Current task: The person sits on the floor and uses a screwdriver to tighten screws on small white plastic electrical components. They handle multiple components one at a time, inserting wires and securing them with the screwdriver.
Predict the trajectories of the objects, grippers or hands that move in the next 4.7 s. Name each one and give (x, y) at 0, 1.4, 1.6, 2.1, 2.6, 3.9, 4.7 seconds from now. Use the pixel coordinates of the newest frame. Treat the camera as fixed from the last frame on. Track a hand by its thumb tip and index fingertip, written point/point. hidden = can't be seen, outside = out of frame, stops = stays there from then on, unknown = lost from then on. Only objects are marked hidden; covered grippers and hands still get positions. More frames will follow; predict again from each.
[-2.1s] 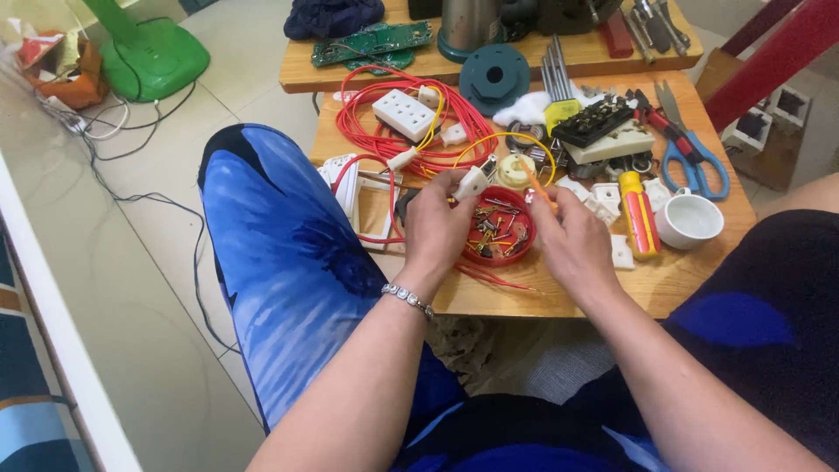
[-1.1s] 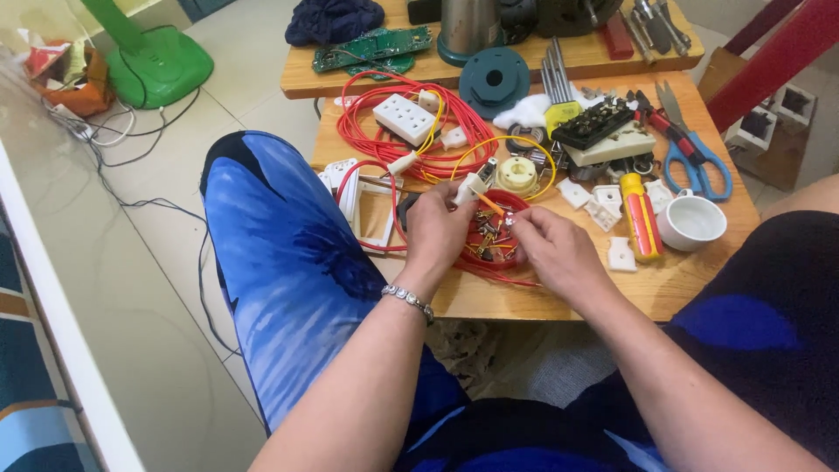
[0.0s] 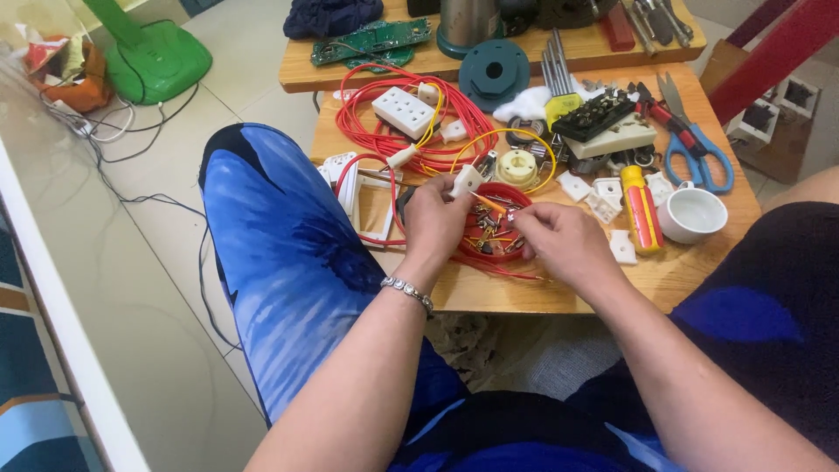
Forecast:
orange screwdriver: (506, 212) (523, 226) (523, 227) (511, 216) (514, 210) (521, 214) (551, 200)
white plug body: (465, 182) (468, 188) (468, 188) (469, 186) (471, 183) (470, 182) (500, 198)
left hand: (471, 200)/(466, 185) (472, 206)/(467, 185) (473, 206)/(468, 186) (474, 204)/(469, 184) (470, 200)/(469, 180) (470, 199)/(463, 170) (503, 212)/(496, 186)
right hand: (516, 222)/(510, 232) (524, 213)/(517, 232) (519, 214)/(514, 234) (516, 225)/(519, 225) (519, 220)/(523, 211) (531, 224)/(531, 217) (524, 208)/(522, 230)

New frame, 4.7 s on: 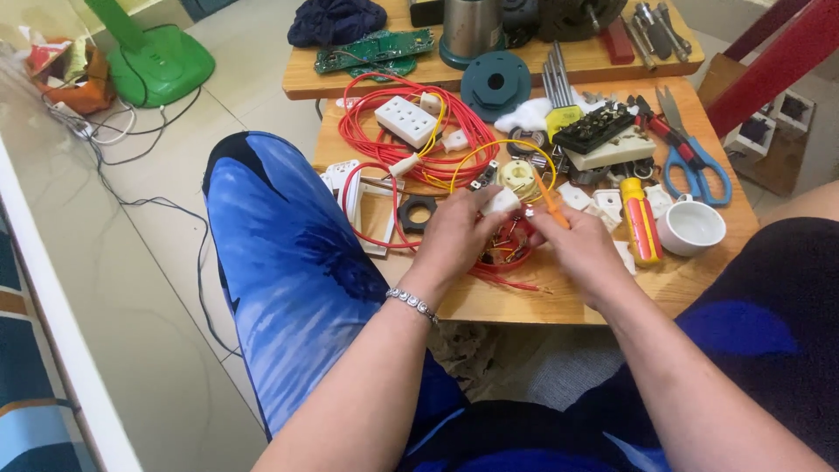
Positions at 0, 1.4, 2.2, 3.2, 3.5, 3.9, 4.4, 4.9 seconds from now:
white plug body: (502, 203) (493, 192) (500, 205) (502, 219) (513, 210) (520, 210) (530, 212) (519, 210)
left hand: (505, 218)/(498, 190) (493, 200)/(487, 185) (523, 223)/(513, 187) (515, 235)/(518, 197) (499, 230)/(515, 188) (499, 231)/(514, 186) (514, 239)/(520, 200) (514, 229)/(511, 201)
right hand: (526, 213)/(523, 235) (535, 213)/(525, 218) (525, 201)/(526, 212) (509, 213)/(530, 210) (502, 225)/(530, 218) (505, 218)/(537, 200) (510, 217)/(537, 196) (531, 197)/(532, 214)

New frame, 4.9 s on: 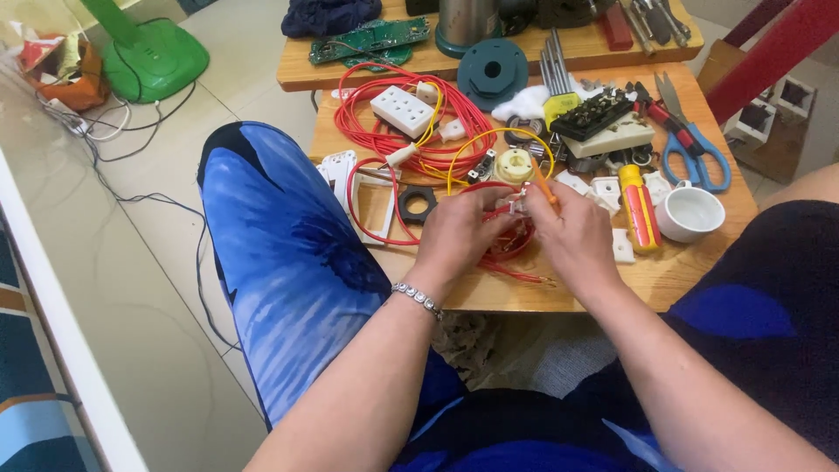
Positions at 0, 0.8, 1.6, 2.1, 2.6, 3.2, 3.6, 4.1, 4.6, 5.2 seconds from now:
orange screwdriver: (551, 197) (549, 206) (547, 204) (530, 213) (525, 211) (573, 202) (569, 209) (583, 211) (595, 211) (584, 210)
white plug body: (515, 205) (489, 190) (493, 195) (477, 181) stops
white plug cover: (517, 212) (498, 226) (498, 226) (498, 226) (504, 214) hidden hidden hidden hidden hidden
white plug shell half: (623, 246) (623, 246) (623, 246) (623, 246) (623, 246) hidden hidden hidden hidden (588, 236)
left hand: (510, 224)/(507, 195) (488, 206)/(479, 180) (497, 209)/(486, 188) (480, 197)/(464, 176) (473, 193)/(457, 177) (478, 193)/(463, 177) stops
right hand: (526, 191)/(528, 208) (514, 215)/(524, 200) (516, 216)/(520, 210) (508, 225)/(519, 217) (492, 231)/(524, 210) (569, 223)/(582, 211) (565, 228)/(579, 215) (582, 230)/(595, 218) (608, 237)/(611, 218) (589, 241)/(596, 217)

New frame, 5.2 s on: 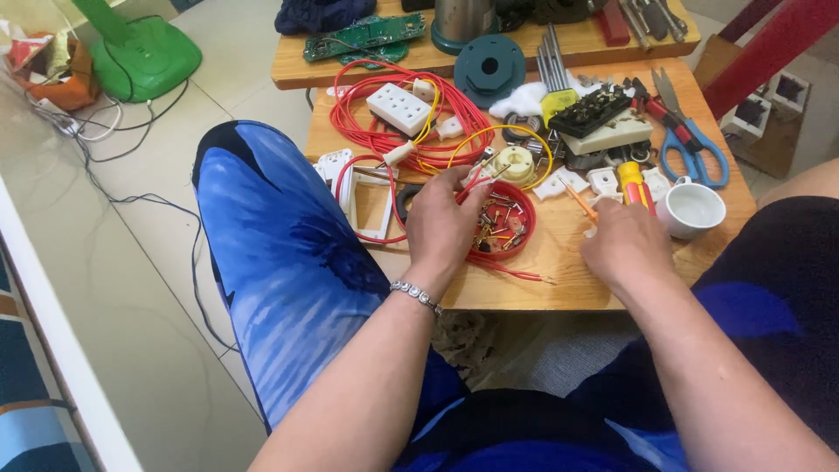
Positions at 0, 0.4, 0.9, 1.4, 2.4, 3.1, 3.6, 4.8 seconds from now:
orange screwdriver: (586, 207) (588, 214) (589, 209) (612, 169) (571, 195) (565, 193) (580, 189) (555, 200)
white plug body: (478, 177) (478, 178) (479, 178) (481, 177) (516, 199) (528, 196) (534, 199) (535, 189)
white plug shell half: (590, 233) (592, 238) (588, 223) (584, 208) hidden hidden hidden hidden
left hand: (485, 191)/(467, 172) (485, 191)/(467, 172) (485, 191)/(467, 172) (491, 191)/(474, 173) (521, 218)/(514, 186) (512, 218)/(512, 186) (485, 186)/(488, 175) (486, 186)/(480, 177)
right hand: (591, 239)/(597, 214) (597, 246)/(601, 222) (588, 237)/(597, 216) (602, 188)/(602, 172) (531, 196)/(533, 191) (526, 207)/(538, 182) (541, 204)/(550, 186) (525, 207)/(525, 191)

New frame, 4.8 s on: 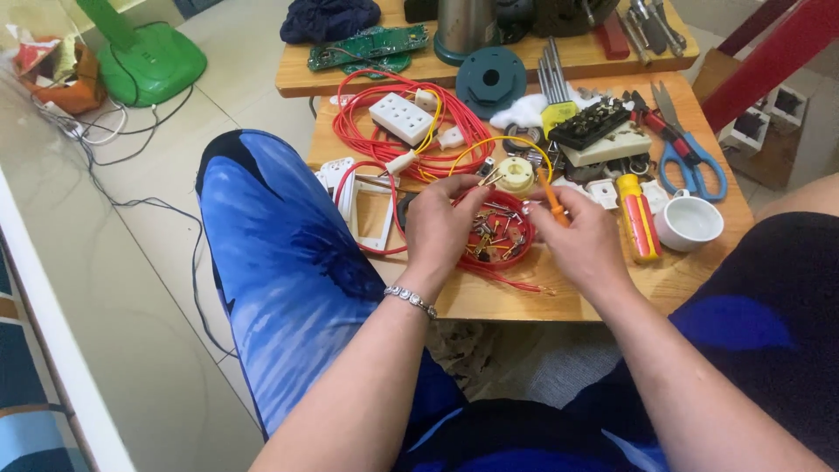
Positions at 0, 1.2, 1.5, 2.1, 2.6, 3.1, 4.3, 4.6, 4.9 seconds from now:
orange screwdriver: (556, 207) (510, 217) (509, 217) (514, 217) (540, 243) (524, 225) stops
left hand: (488, 193)/(481, 183) (483, 189)/(482, 191) (482, 189)/(479, 189) (487, 195)/(486, 196) (492, 190)/(490, 192) (501, 200)/(495, 206) (493, 198)/(489, 203) stops
right hand: (525, 214)/(526, 198) (523, 232)/(513, 220) (521, 234)/(511, 224) (525, 228)/(516, 219) (524, 220)/(507, 225) (533, 231)/(521, 233) (531, 234)/(532, 219) (536, 230)/(525, 236) (528, 237)/(527, 223)

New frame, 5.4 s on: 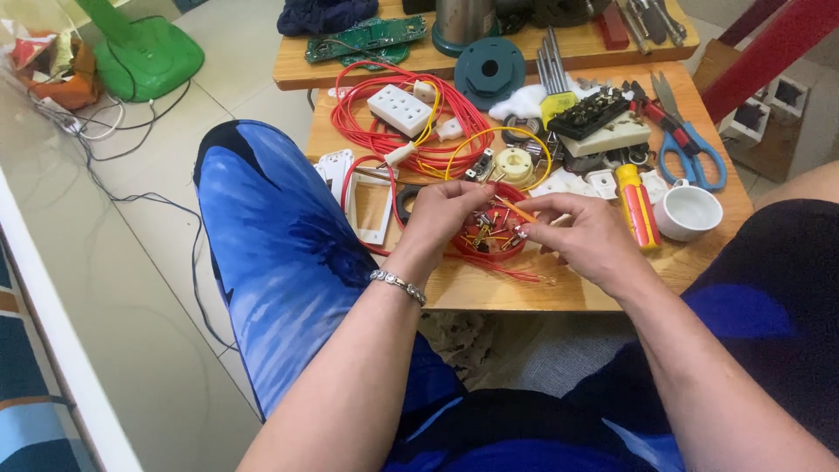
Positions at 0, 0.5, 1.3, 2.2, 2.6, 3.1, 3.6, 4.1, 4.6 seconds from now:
orange screwdriver: (527, 216) (524, 217) (568, 204) (565, 203) (566, 202) (568, 200) (576, 199) (580, 199) (577, 212)
left hand: (494, 191)/(489, 194) (494, 191)/(489, 197) (507, 217)/(501, 215) (491, 202)/(497, 187) (501, 217)/(512, 199) (504, 216)/(515, 198) (510, 213)/(514, 200) (511, 208)/(512, 202) (523, 213)/(516, 207)
right hand: (526, 235)/(525, 209) (531, 230)/(525, 214) (529, 209)/(522, 209) (525, 203)/(521, 203) (523, 203)/(526, 199) (525, 204)/(528, 203) (536, 199)/(535, 201) (540, 195)/(538, 197) (542, 192)/(542, 188)

